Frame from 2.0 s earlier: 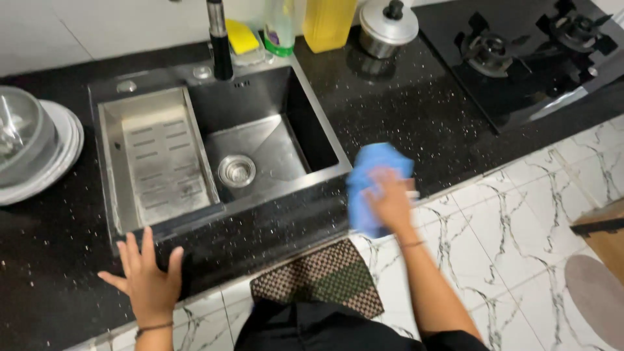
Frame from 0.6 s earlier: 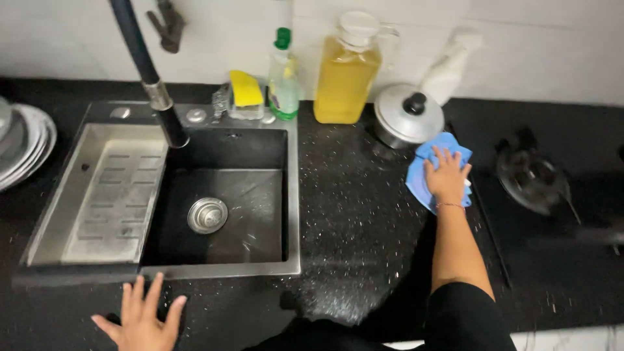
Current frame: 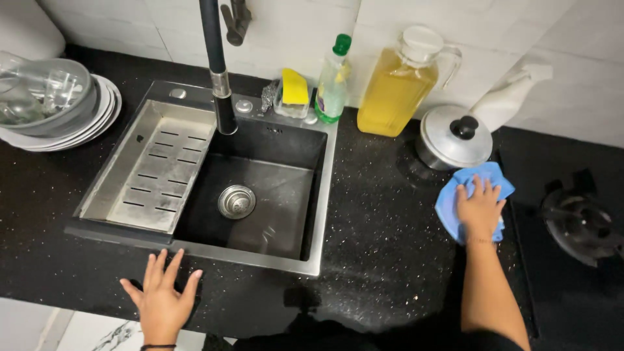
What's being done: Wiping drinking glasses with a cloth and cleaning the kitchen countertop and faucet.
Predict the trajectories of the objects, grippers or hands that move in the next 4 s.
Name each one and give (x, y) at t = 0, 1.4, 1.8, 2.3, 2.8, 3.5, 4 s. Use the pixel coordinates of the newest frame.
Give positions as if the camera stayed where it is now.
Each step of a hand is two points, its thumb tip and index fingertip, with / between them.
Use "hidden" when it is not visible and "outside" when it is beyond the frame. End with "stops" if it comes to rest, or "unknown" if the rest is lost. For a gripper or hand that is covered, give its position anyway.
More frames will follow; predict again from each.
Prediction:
blue cleaning cloth: (472, 201) (264, 129) (250, 141) (267, 140) (276, 141) (292, 145) (348, 187)
right hand: (459, 185)/(477, 175) (261, 135)/(246, 122) (230, 123)/(228, 111) (260, 136)/(250, 121) (270, 133)/(261, 122) (301, 122)/(294, 119) (333, 179)/(340, 156)

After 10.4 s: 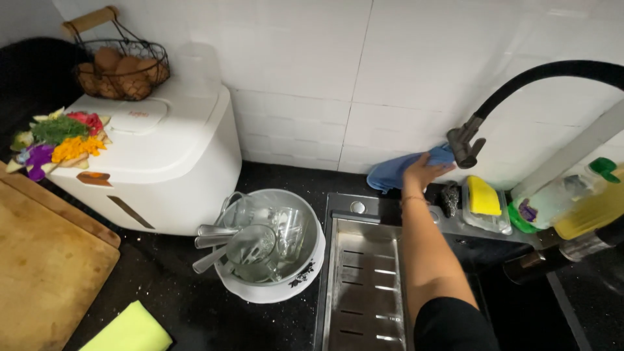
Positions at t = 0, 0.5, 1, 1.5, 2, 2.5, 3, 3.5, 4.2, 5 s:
blue cleaning cloth: (408, 169) (404, 160) (564, 254) outside outside (584, 73) outside (579, 92) outside outside
right hand: (428, 150)/(453, 159) (409, 151)/(425, 156) outside/(603, 194) outside outside outside/(598, 33) outside (558, 98)/(592, 67) outside outside

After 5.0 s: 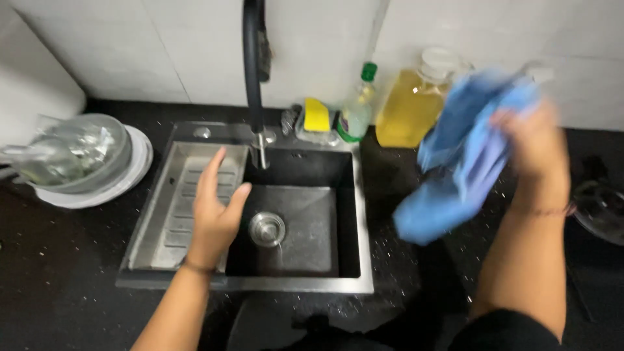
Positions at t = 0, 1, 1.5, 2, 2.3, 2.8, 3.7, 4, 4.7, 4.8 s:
blue cleaning cloth: (468, 151) (416, 299) (380, 334) outside (361, 331) (287, 336) outside outside outside outside
left hand: (245, 188)/(220, 152) (231, 334)/(220, 298) (225, 325)/(220, 294) (222, 342)/(210, 310) (194, 338)/(179, 310) outside outside outside outside outside
right hand: (487, 121)/(486, 115) (407, 305)/(441, 296) (388, 342)/(406, 335) outside (380, 323)/(365, 295) outside/(265, 328) outside outside outside outside

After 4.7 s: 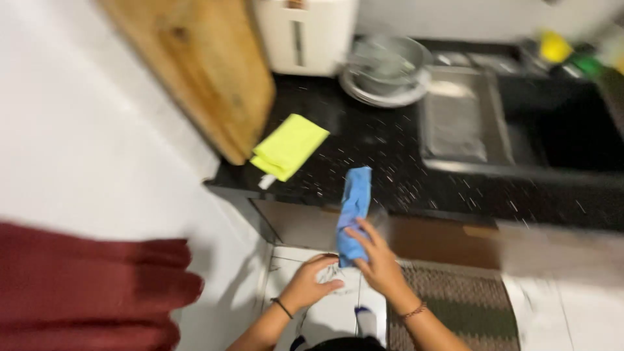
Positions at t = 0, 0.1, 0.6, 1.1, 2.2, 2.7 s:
blue cleaning cloth: (354, 216) (347, 245) (355, 276) (439, 232) (415, 147) (393, 183)
left hand: (338, 282)/(335, 261) (341, 289)/(342, 278) (349, 266)/(361, 252) (389, 190)/(389, 189) (355, 132)/(352, 125) (324, 182)/(328, 190)
right hand: (355, 258)/(348, 230) (346, 275)/(344, 249) (391, 296)/(383, 285) (553, 215)/(565, 223) (467, 127)/(469, 114) (452, 190)/(464, 186)

